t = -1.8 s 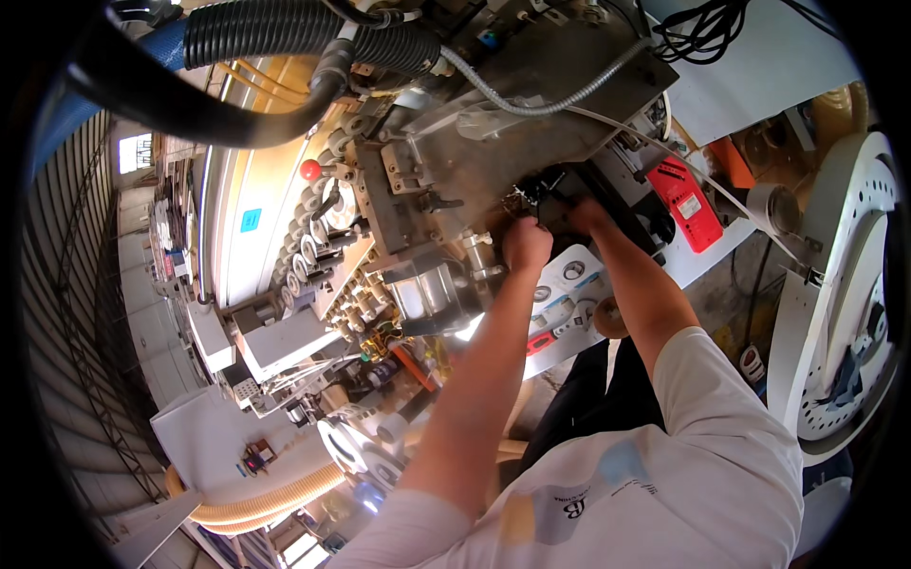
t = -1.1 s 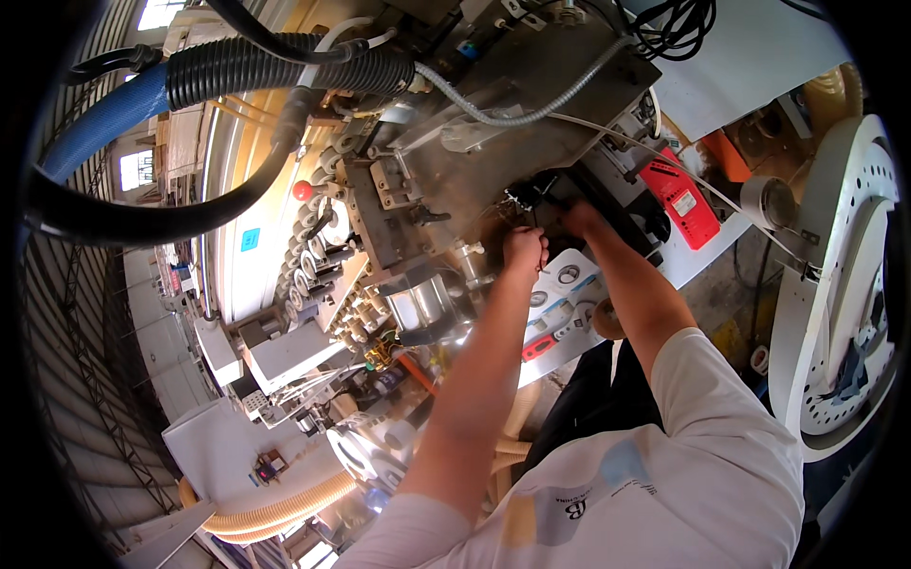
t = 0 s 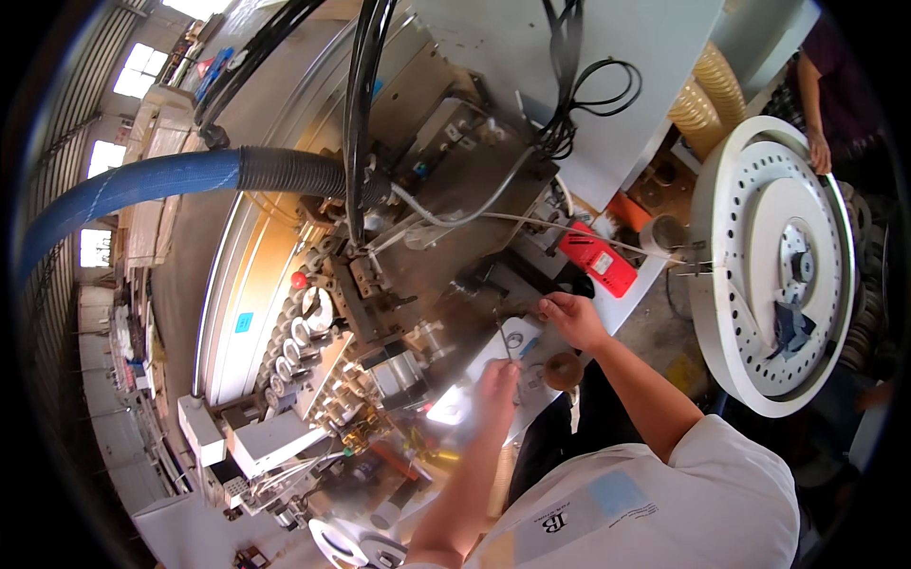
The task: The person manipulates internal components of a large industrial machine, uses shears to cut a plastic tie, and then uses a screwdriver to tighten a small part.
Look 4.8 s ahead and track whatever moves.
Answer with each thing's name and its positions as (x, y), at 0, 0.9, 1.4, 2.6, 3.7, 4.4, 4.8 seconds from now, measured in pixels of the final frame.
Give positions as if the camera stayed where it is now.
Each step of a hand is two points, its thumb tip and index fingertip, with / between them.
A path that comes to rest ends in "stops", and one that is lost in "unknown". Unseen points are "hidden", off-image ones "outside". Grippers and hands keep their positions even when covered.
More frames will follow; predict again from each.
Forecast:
left hand: (516, 371)/(516, 371) (508, 363)/(513, 360) (519, 360)/(525, 356) (515, 354)/(522, 355) (452, 153)/(457, 145) (424, 130)/(430, 123) (429, 117)/(430, 110)
right hand: (543, 303)/(542, 307) (525, 229)/(519, 226) (557, 251)/(559, 262) (603, 366)/(603, 350) (435, 108)/(448, 98) (446, 123)/(455, 95) (454, 110)/(443, 116)

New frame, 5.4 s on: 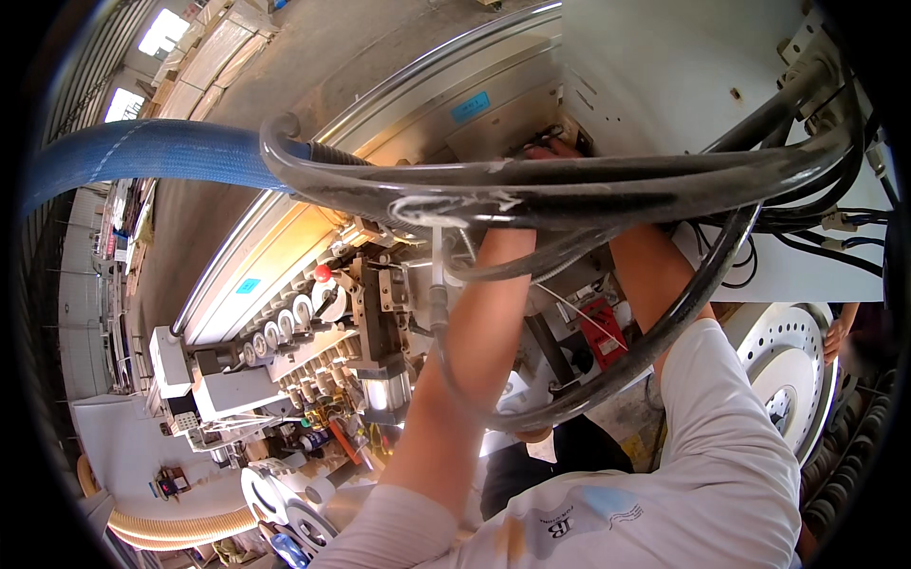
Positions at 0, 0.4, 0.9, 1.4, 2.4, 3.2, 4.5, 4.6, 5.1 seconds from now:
left hand: (500, 159)/(507, 152) (487, 167)/(503, 155) (471, 180)/(497, 154) (492, 176)/(512, 165) (484, 166)/(508, 157) (483, 169)/(499, 168) (491, 163)/(501, 155) (485, 166)/(495, 162) (491, 167)/(497, 174)
right hand: (534, 146)/(533, 134) (545, 158)/(550, 143) (553, 160)/(559, 146) (562, 170)/(569, 154) unknown

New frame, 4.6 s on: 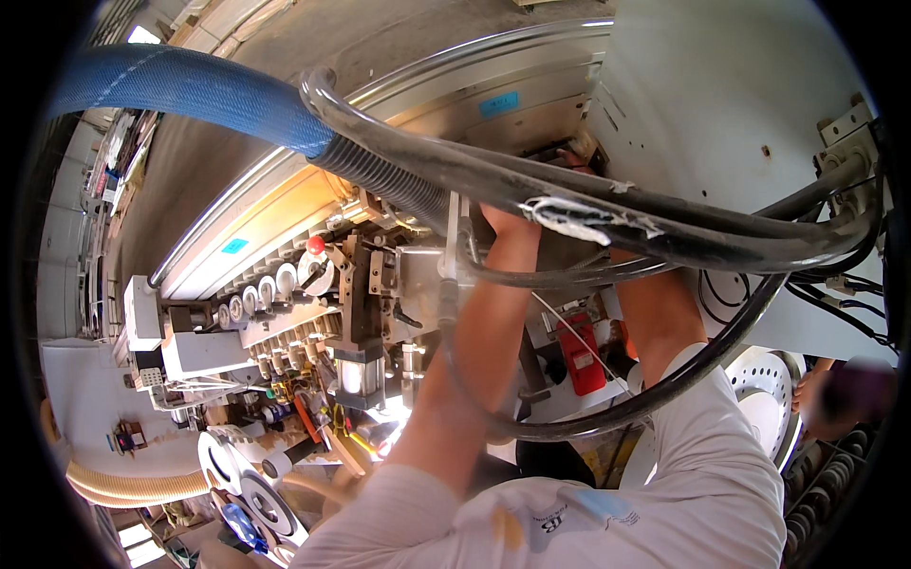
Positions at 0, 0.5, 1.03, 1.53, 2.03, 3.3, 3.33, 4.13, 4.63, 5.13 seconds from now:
long thin hex key: hidden hidden hidden hidden hidden (501, 459) (501, 465) (547, 562) (537, 550) (510, 531)
small metal pin part: hidden hidden hidden hidden hidden (522, 429) (522, 436) (605, 535) (583, 508) (525, 483)
left hand: (494, 164)/(505, 162) (500, 166)/(505, 174) (486, 170)/(501, 152) (487, 163)/(490, 152) (528, 174)/(549, 180) (520, 460)/(524, 451) (520, 465)/(524, 456) (450, 499)/(446, 496) (455, 502)/(450, 502) (447, 493)/(443, 495)

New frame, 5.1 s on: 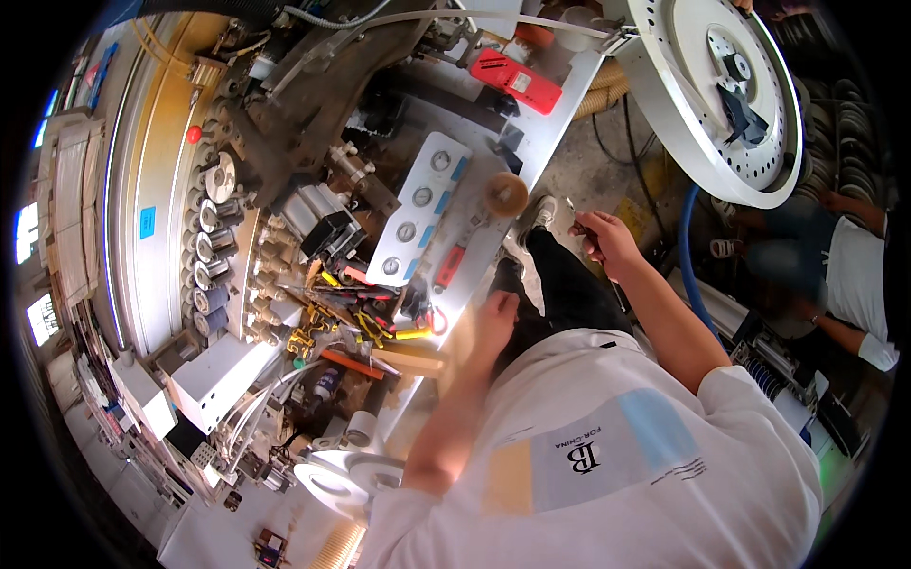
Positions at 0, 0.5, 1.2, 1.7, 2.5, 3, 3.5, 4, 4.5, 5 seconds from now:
long thin hex key: (608, 273) (631, 283) (573, 269) (534, 289) hidden hidden (400, 147) (403, 136) (418, 149) (393, 361)
small metal pin part: (571, 208) (614, 209) (551, 193) (534, 210) hidden hidden hidden hidden hidden hidden
left hand: (516, 295)/(516, 303) (523, 285)/(520, 291) (540, 276)/(543, 278) (531, 284)/(537, 287) (411, 154)/(403, 146) (413, 157)/(409, 158) (411, 162)/(410, 163) (411, 144)/(411, 141) (435, 161)/(433, 155) (408, 356)/(412, 351)
right hand: (582, 213)/(578, 224) (620, 218)/(613, 224) (559, 201)/(555, 212) (537, 220)/(529, 228) (478, 135)/(479, 140) (420, 141)/(422, 136) (419, 138)/(425, 136) (420, 144)/(423, 137) (424, 143)/(426, 134) (534, 131)/(530, 138)

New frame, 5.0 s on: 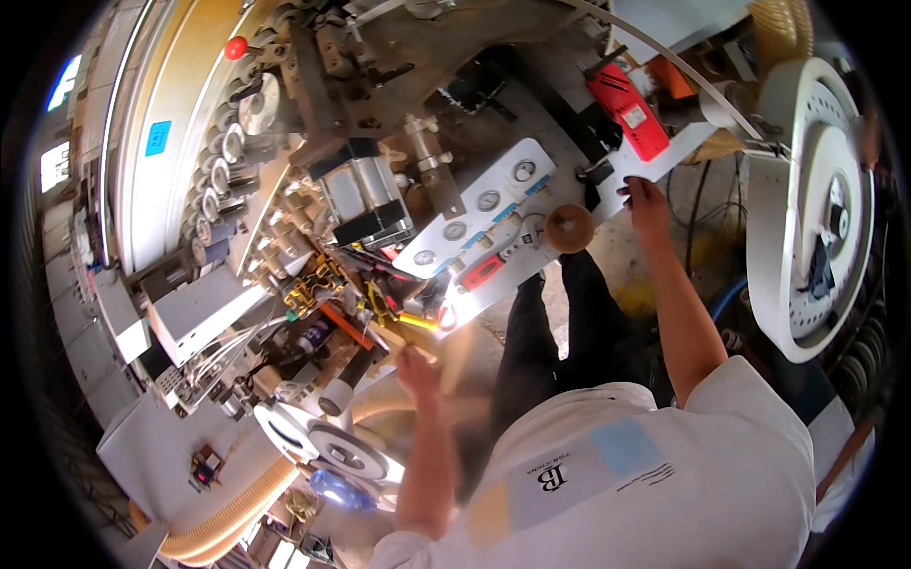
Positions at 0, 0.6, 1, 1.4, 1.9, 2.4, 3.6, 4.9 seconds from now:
red-handled scissors: (446, 314) (446, 314) (446, 314) (446, 314) (446, 314) (446, 314) (446, 314) (461, 328)
black bracket with metal roller: (594, 178) (593, 178) (602, 170) (606, 174) (643, 274) (629, 354) (544, 387) (598, 443)
left hand: (409, 346)/(413, 342) (427, 301)/(415, 292) (507, 334)/(505, 325) (521, 333)/(521, 325) (621, 303)/(616, 278) (619, 364)/(620, 350) (538, 403)/(539, 390) (460, 334)/(465, 329)
right hand: (629, 178)/(621, 180) (578, 183)/(597, 173) (586, 173)/(621, 158) (598, 178)/(612, 176) (643, 286)/(645, 271) (649, 350)/(652, 327) (545, 394)/(559, 384) (590, 447)/(615, 423)

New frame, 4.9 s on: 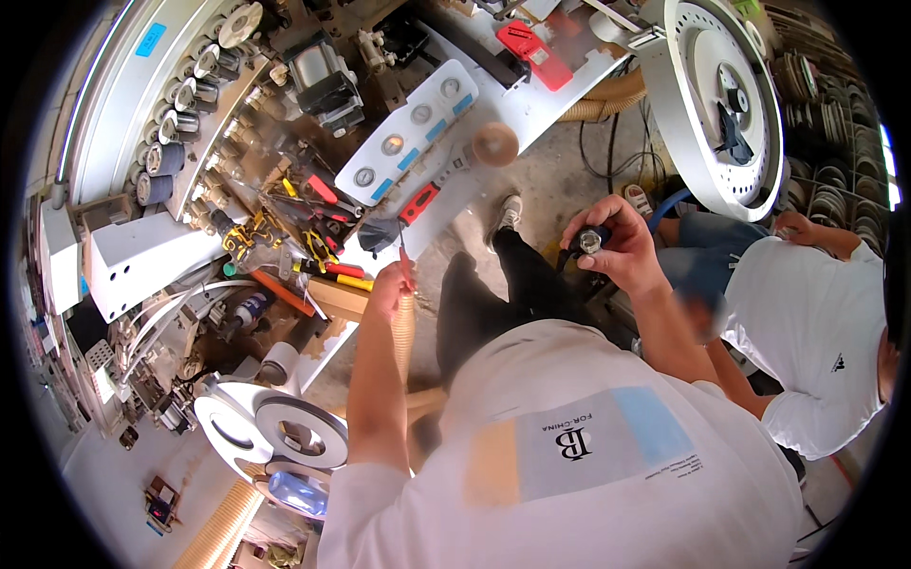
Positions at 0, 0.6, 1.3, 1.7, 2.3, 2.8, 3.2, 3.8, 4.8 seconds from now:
red-handled scissors: (404, 263) (483, 249) (504, 246) (515, 267) (518, 276) (492, 273) (504, 271) (505, 269) (498, 260)
black bracket with metal roller: (588, 242) (616, 222) (598, 232) (607, 242) (603, 211) (605, 203) (611, 211) (591, 221) (596, 212)
left hand: (404, 269)/(409, 264) (473, 285)/(453, 234) (460, 276)/(471, 228) (495, 319)/(485, 261) (526, 339)/(498, 281) (509, 315)/(481, 260) (494, 308)/(470, 274) (501, 298)/(477, 271) (503, 285)/(483, 253)
right hand: (581, 270)/(595, 226) (605, 247)/(611, 208) (590, 250)/(597, 218) (598, 255)/(613, 231) (595, 212)/(618, 202) (589, 216)/(612, 190) (596, 234)/(604, 194) (594, 238)/(584, 203) (598, 222)/(580, 206)

